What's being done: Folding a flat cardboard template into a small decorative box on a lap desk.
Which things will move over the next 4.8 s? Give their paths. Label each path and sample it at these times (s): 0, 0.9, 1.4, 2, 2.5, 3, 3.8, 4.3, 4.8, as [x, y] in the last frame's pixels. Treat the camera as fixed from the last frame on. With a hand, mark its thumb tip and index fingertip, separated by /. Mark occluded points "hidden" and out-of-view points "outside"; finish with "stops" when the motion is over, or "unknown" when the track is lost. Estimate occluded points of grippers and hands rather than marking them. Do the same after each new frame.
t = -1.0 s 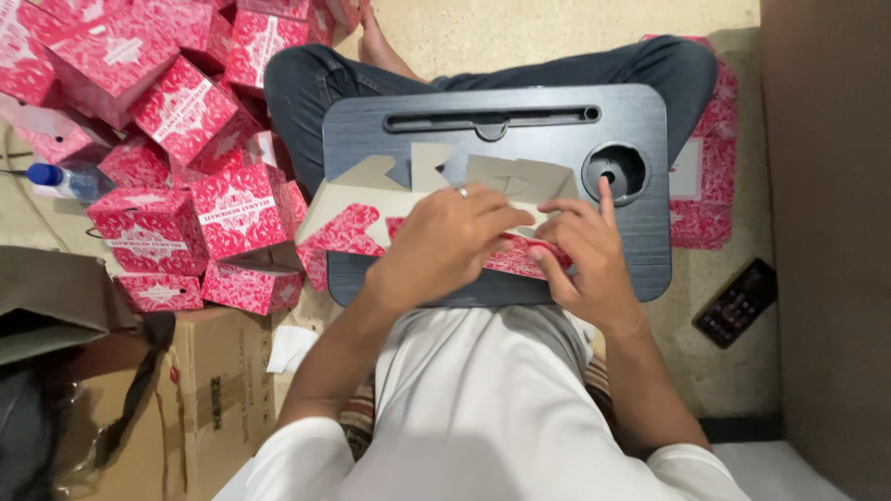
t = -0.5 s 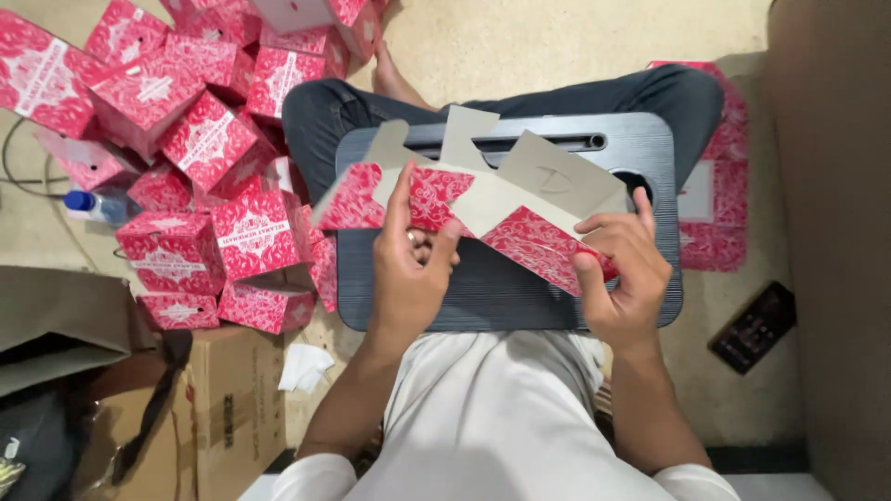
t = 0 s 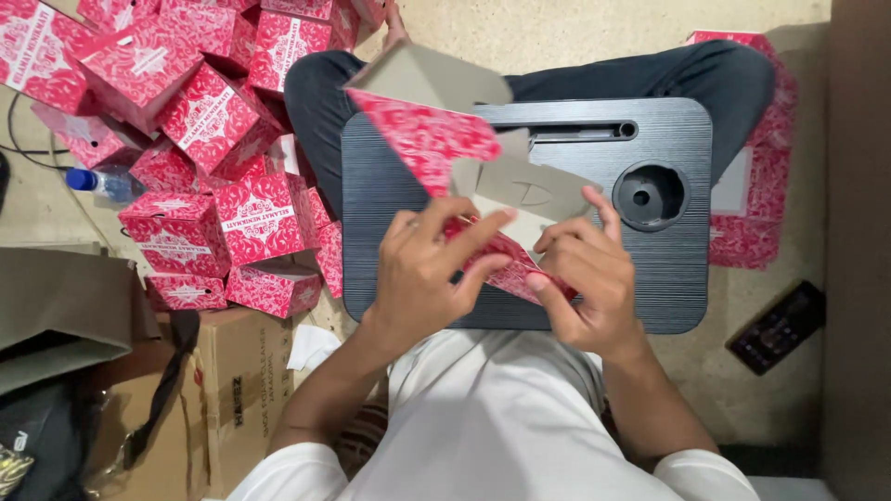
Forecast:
pink patterned cardboard box: [471, 181] [500, 149] [508, 159] [516, 174] [520, 177] [523, 181] [512, 213] [517, 221] [520, 224]
left hand: [508, 257]/[507, 218] [425, 187]/[466, 153] [425, 182]/[468, 155] [446, 208]/[476, 180] [464, 212]/[477, 181] [467, 213]/[479, 192] [481, 190]/[479, 121] [481, 211]/[481, 151] [481, 225]/[483, 169]
right hand: [526, 274]/[538, 284] [561, 196]/[535, 206] [524, 204]/[524, 198] [534, 217]/[516, 226] [527, 234]/[526, 246] [521, 239]/[517, 226] [587, 195]/[607, 157] [591, 196]/[602, 155] [585, 204]/[594, 161]

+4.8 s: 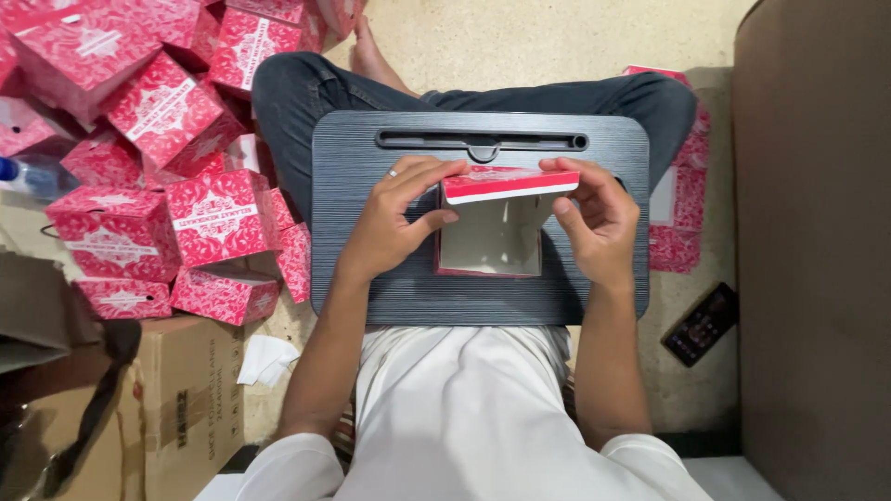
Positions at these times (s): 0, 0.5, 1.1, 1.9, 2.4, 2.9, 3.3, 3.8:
pink patterned cardboard box: [496, 217] [494, 220] [498, 216] [489, 217] [484, 223] [499, 223] [373, 116] outside
left hand: [461, 216]/[464, 163] [460, 222]/[464, 168] [458, 242]/[455, 231] [439, 261]/[438, 269] [439, 263]/[427, 216] [448, 285]/[431, 225] [354, 199]/[311, 144] [226, 0]/[208, 25]
right hand: [555, 198]/[561, 160] [558, 205]/[562, 168] [549, 259]/[552, 235] [522, 271]/[523, 267] [541, 265]/[547, 229] [554, 270]/[561, 232] [566, 250]/[563, 212] [591, 237]/[594, 207]

